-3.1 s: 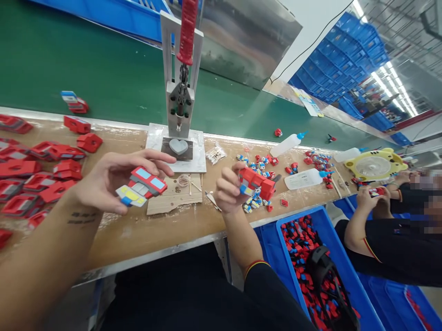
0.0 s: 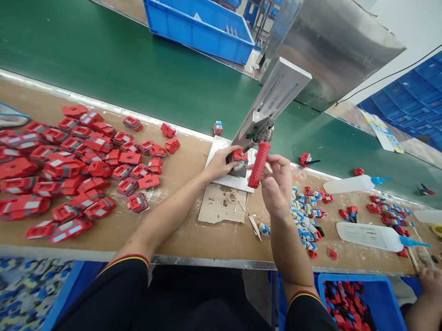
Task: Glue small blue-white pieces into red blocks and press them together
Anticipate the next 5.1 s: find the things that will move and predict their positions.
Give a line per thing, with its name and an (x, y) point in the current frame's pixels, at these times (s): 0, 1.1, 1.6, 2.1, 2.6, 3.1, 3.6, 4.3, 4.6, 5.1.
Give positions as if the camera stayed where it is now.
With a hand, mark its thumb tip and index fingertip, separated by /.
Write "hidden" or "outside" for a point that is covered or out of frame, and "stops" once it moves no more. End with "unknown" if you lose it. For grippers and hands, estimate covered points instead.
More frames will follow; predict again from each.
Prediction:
red toy block: (172, 145) (172, 145) (172, 145) (172, 145) (172, 145) (172, 145) (175, 145) (222, 180) (225, 188) (232, 199)
red press lever: (259, 165) (261, 165) (260, 165) (262, 165) (255, 166) (249, 156) stops
thin glue swab: (240, 203) (240, 203) (240, 203) (240, 203) (240, 203) (240, 203) (240, 203) (234, 196) (234, 197) (245, 199)
left hand: (238, 162)/(243, 149) (238, 162)/(242, 148) (238, 162)/(242, 148) (238, 162)/(242, 148) (237, 163)/(243, 149) (238, 163)/(242, 150) (173, 149)/(172, 141) (218, 181)/(218, 169) (226, 198)/(223, 181) (233, 209)/(234, 194)
right hand: (261, 177)/(266, 161) (259, 174)/(270, 167) (259, 175)/(269, 169) (261, 173)/(271, 169) (248, 176)/(260, 174) (239, 168)/(248, 170) (262, 189)/(263, 192) (236, 196)/(232, 199) (236, 197)/(234, 200) (255, 199)/(257, 202)

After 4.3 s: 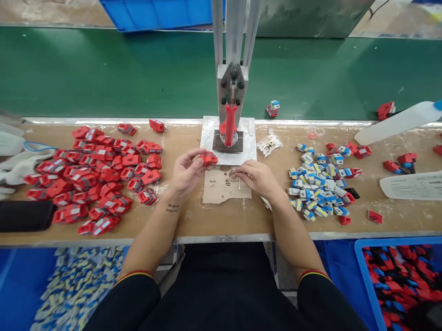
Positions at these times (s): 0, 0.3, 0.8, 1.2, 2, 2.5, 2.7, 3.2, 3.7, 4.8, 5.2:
red toy block: (209, 159) (208, 163) (220, 173) (221, 174) (218, 173) (217, 172) (214, 168) (210, 164) (217, 171) stops
left hand: (203, 161)/(205, 149) (217, 176)/(211, 160) (228, 185)/(225, 170) (229, 187)/(226, 171) (227, 184)/(225, 171) (226, 183)/(223, 170) (223, 179)/(219, 168) (220, 176)/(216, 165) (226, 180)/(223, 171) (224, 179)/(223, 169) (223, 178)/(223, 170)
right hand: (235, 173)/(233, 177) (234, 174)/(232, 177) (241, 169)/(249, 173) (235, 172)/(241, 174) (239, 171)/(244, 174) (247, 168)/(253, 172) (242, 170)/(245, 174) (238, 172)/(239, 175) stops

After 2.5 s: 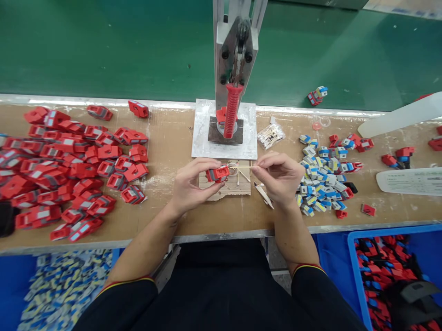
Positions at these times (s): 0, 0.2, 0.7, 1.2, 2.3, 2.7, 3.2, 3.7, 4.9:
red toy block: (218, 173) (214, 169) (209, 163) (217, 171) stops
thin glue swab: (244, 167) (240, 168) (235, 168) (233, 172) (234, 170) (232, 171) (242, 167) (237, 168) (233, 170)
left hand: (225, 181)/(223, 167) (222, 177)/(217, 164) (218, 172)/(214, 161) (225, 177)/(222, 168) (222, 176)/(222, 166) (221, 175)/(222, 166) (222, 177)/(220, 167) (219, 175)/(216, 166) (219, 173)/(222, 168)
right hand: (252, 166)/(257, 170) (244, 166)/(247, 170) (238, 167)/(239, 171) (237, 171)/(244, 172) (238, 168)/(245, 170) (236, 170)/(243, 173) (249, 165)/(256, 169) (239, 166)/(240, 171) (237, 169)/(244, 172)

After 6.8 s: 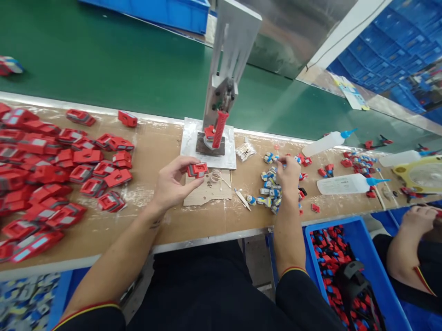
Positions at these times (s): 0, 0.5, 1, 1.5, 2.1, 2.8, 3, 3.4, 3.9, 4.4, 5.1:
red toy block with blue-white piece: (209, 133) (209, 133) (209, 133) (209, 133) (209, 133) (209, 133) (209, 133) (209, 133) (212, 130) (211, 132) (241, 162)
red toy block: (198, 169) (198, 169) (202, 173) (202, 175) (203, 174) (203, 178) (198, 168) (202, 145) (197, 143) (191, 141) (221, 164)
small blue-white piece: hidden (264, 158) (249, 164) (213, 177) (207, 186) (204, 189) (197, 180) hidden hidden hidden (212, 171)
red press lever: (220, 130) (220, 130) (220, 130) (220, 130) (220, 130) (220, 130) (220, 130) (220, 128) (247, 65) outside outside
left hand: (204, 176)/(200, 163) (204, 176)/(200, 163) (208, 184)/(205, 168) (209, 183)/(211, 170) (211, 198)/(204, 165) (207, 206)/(205, 170) (199, 193)/(197, 157) (194, 156)/(203, 148) (195, 148)/(211, 142) (190, 152)/(204, 141) (213, 177)/(218, 157)
right hand: (277, 161)/(274, 161) (263, 161)/(261, 158) (247, 170)/(247, 157) (211, 179)/(206, 173) (203, 196)/(209, 169) (204, 196)/(204, 169) (207, 183)/(203, 160) (217, 155)/(210, 149) (286, 80)/(244, 27) (229, 136)/(233, 115) (244, 171)/(249, 168)

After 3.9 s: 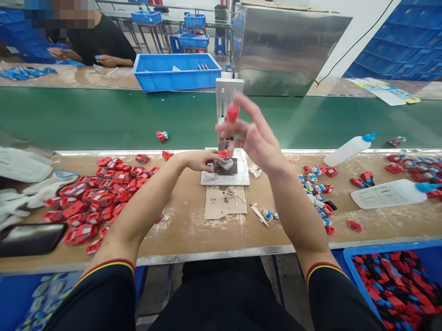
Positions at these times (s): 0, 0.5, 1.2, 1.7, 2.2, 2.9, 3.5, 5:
red toy block with blue-white piece: (224, 154) (221, 157) (244, 178) (260, 170) (261, 145) (303, 145) stops
red toy block: (213, 167) (207, 165) (231, 179) (215, 149) (208, 146) (225, 156) stops
small blue-white piece: hidden hidden (221, 186) (212, 159) (213, 154) hidden hidden hidden
red press lever: (232, 114) (235, 75) (235, 75) (235, 75) (235, 75) (239, 92) (230, 150) (231, 155)
left hand: (213, 171)/(225, 165) (207, 174)/(218, 165) (222, 191)/(226, 175) (214, 166)/(212, 149) (217, 158)/(211, 144) (226, 165)/(228, 152) stops
right hand: (247, 123)/(225, 98) (235, 158)/(237, 142) (249, 186)/(250, 182) (267, 172)/(262, 168) (262, 143)/(259, 141) (218, 105)/(220, 72) (228, 149)/(214, 139) (225, 158)/(240, 155)

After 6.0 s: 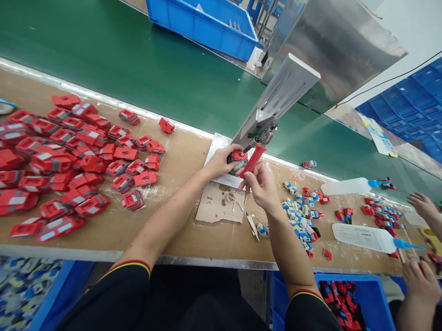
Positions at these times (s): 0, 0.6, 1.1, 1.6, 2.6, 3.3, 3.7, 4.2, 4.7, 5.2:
red toy block: (166, 125) (163, 127) (177, 136) (222, 183) (229, 195) (232, 201) (230, 200) (229, 198) (226, 193) (228, 196)
thin glue swab: (238, 203) (238, 203) (242, 191) (228, 195) (244, 195) (233, 197) (235, 196) (245, 196) (232, 196) (234, 199)
left hand: (236, 162)/(242, 151) (173, 132)/(177, 119) (188, 143)/(188, 130) (217, 185)/(214, 174) (232, 204)/(228, 190) (235, 211)/(235, 197) (234, 208)/(233, 196) (232, 205)/(231, 196) (227, 199)/(228, 191) (230, 202)/(231, 195)
right hand: (242, 169)/(252, 175) (283, 183)/(276, 186) (252, 197)/(252, 197) (237, 196)/(232, 199) (257, 196)/(261, 198) (247, 198)/(249, 200) (248, 197)/(250, 200) (253, 196)/(256, 200) (239, 196)/(238, 199) (245, 200)/(247, 201)

